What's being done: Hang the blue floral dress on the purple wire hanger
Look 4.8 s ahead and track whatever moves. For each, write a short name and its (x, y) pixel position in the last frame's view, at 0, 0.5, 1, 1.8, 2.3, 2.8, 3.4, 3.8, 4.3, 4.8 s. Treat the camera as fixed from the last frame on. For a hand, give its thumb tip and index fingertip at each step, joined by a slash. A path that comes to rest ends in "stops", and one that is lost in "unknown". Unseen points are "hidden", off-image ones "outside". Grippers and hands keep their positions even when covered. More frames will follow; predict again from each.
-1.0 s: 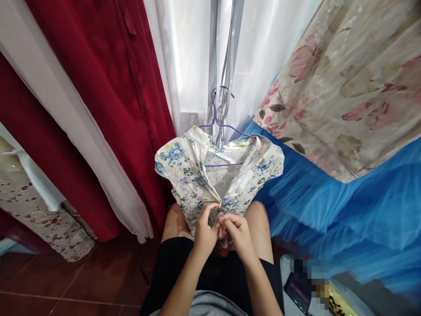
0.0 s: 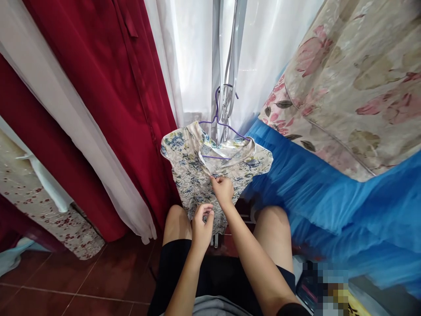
blue floral dress: (207, 183) (216, 179) (213, 178) (223, 187) (217, 187) (205, 177) (221, 234) (237, 253) (247, 227) (229, 192)
left hand: (212, 211)/(213, 207) (215, 185)/(211, 180) (222, 193)/(222, 198) (227, 136)/(227, 142) (219, 136)/(220, 132) (146, 148)/(138, 149) (222, 203)/(216, 204) (235, 233)/(235, 237) (199, 222)/(195, 225) (191, 193)/(195, 199)
right hand: (213, 177)/(214, 187) (222, 182)/(224, 191) (216, 200)/(217, 200) (231, 201)/(238, 214) (217, 143)/(218, 157) (209, 181)/(213, 194) (225, 238)/(226, 227) (247, 232)/(244, 242) (284, 197)/(283, 185) (247, 129)/(249, 132)

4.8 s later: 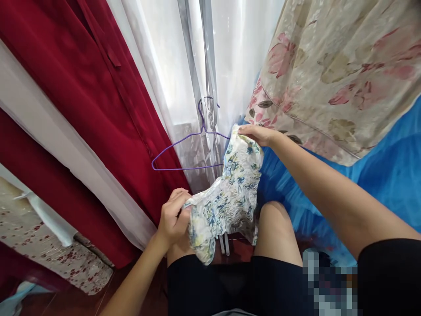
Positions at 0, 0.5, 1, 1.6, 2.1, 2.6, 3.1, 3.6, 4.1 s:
blue floral dress: (227, 197) (213, 190) (212, 197) (223, 194) (162, 255) (236, 193) (228, 202) (215, 198) (231, 192)
purple wire hanger: (201, 145) (201, 145) (205, 139) (180, 136) (157, 186) (234, 119) (218, 141) (219, 141) (221, 129)
left hand: (190, 206)/(195, 211) (151, 169)/(157, 167) (171, 143)/(171, 148) (170, 136)/(169, 150) (190, 135)/(193, 169) (166, 166)/(188, 164) (195, 214)/(193, 209) (199, 221)/(198, 215) (236, 230)/(233, 222)
right hand: (235, 134)/(237, 136) (232, 143)/(232, 142) (250, 147)/(246, 159) (241, 132)/(243, 151) (236, 173)/(231, 173) (296, 136)/(290, 141) (290, 177)/(297, 172) (226, 207)/(232, 221) (235, 227)/(242, 239)

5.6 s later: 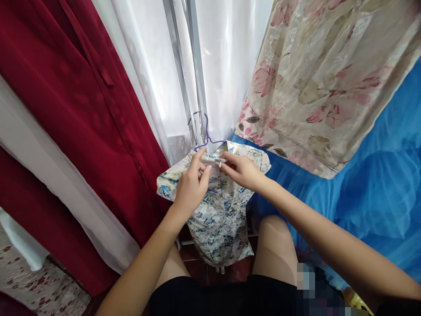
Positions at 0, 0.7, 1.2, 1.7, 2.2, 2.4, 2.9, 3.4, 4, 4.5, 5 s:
blue floral dress: (217, 204) (214, 204) (216, 208) (219, 207) (209, 198) (203, 195) (248, 211) (237, 245) (239, 281) (213, 219) (197, 203)
left hand: (212, 171)/(212, 158) (217, 159)/(215, 166) (218, 161)/(217, 167) (216, 156)/(215, 162) (161, 139)/(162, 144) (138, 169)/(139, 180) (211, 210)/(214, 209) (243, 237)/(244, 218) unknown
right hand: (221, 166)/(222, 168) (222, 166)/(223, 172) (221, 163)/(222, 172) (219, 162)/(220, 170) (212, 181)/(217, 187) (206, 202)/(212, 207) (271, 223)/(270, 225) (241, 244)/(225, 238) (265, 300)/(241, 277) (232, 178)/(225, 163) (226, 178)/(224, 182)

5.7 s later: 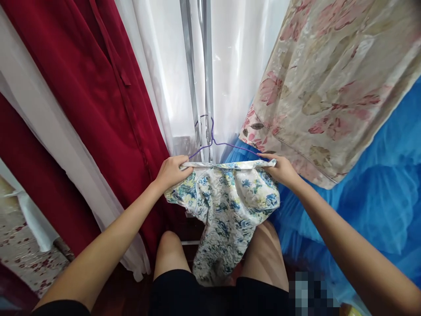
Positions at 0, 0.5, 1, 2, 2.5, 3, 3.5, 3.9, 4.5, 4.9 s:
blue floral dress: (224, 209) (223, 206) (220, 205) hidden hidden (196, 216) (195, 210) (205, 204) stops
purple wire hanger: (214, 151) (211, 150) (211, 150) hidden hidden (200, 159) (197, 157) stops
left hand: (189, 168)/(185, 171) (177, 164)/(179, 162) (172, 169)/(173, 166) unknown

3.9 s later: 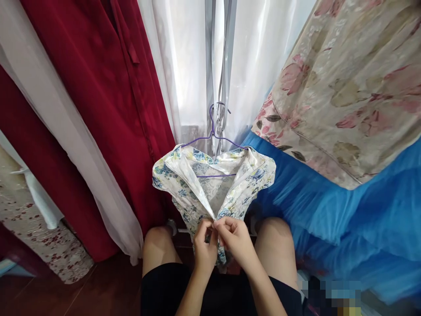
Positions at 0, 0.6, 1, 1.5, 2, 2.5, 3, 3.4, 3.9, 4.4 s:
blue floral dress: (214, 193) (217, 194) (219, 194) (218, 195) (215, 185) (228, 227) (234, 240) (258, 260) (260, 214) (224, 205)
left hand: (216, 226)/(218, 229) (226, 230)/(229, 232) (227, 159)/(230, 152) (218, 153)/(218, 157) unknown
right hand: (213, 220)/(215, 232) (222, 155)/(219, 162) (233, 157)/(232, 167) (223, 165)/(224, 174) (211, 194)/(214, 202) (254, 217)/(251, 226) (238, 232)/(229, 236) (264, 228)/(271, 238) (280, 163)/(280, 173) (232, 149)/(232, 150)

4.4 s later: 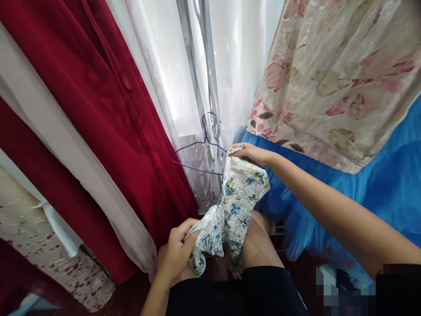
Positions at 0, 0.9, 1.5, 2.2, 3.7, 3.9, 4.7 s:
blue floral dress: (232, 211) (221, 201) (224, 212) (219, 211) (238, 211) (225, 204) (227, 204)
purple wire hanger: (207, 155) (209, 149) (211, 151) (209, 149) (240, 136) (219, 138) (223, 152)
left hand: (200, 230)/(205, 232) (173, 151)/(172, 155) (185, 160)/(183, 163) (187, 157)/(182, 167) unknown
right hand: (231, 155)/(231, 155) (244, 162)/(243, 164) (275, 170)/(277, 186) (258, 155)/(259, 154) (283, 159)/(281, 167) (266, 148)/(265, 157) (231, 227)/(236, 245)

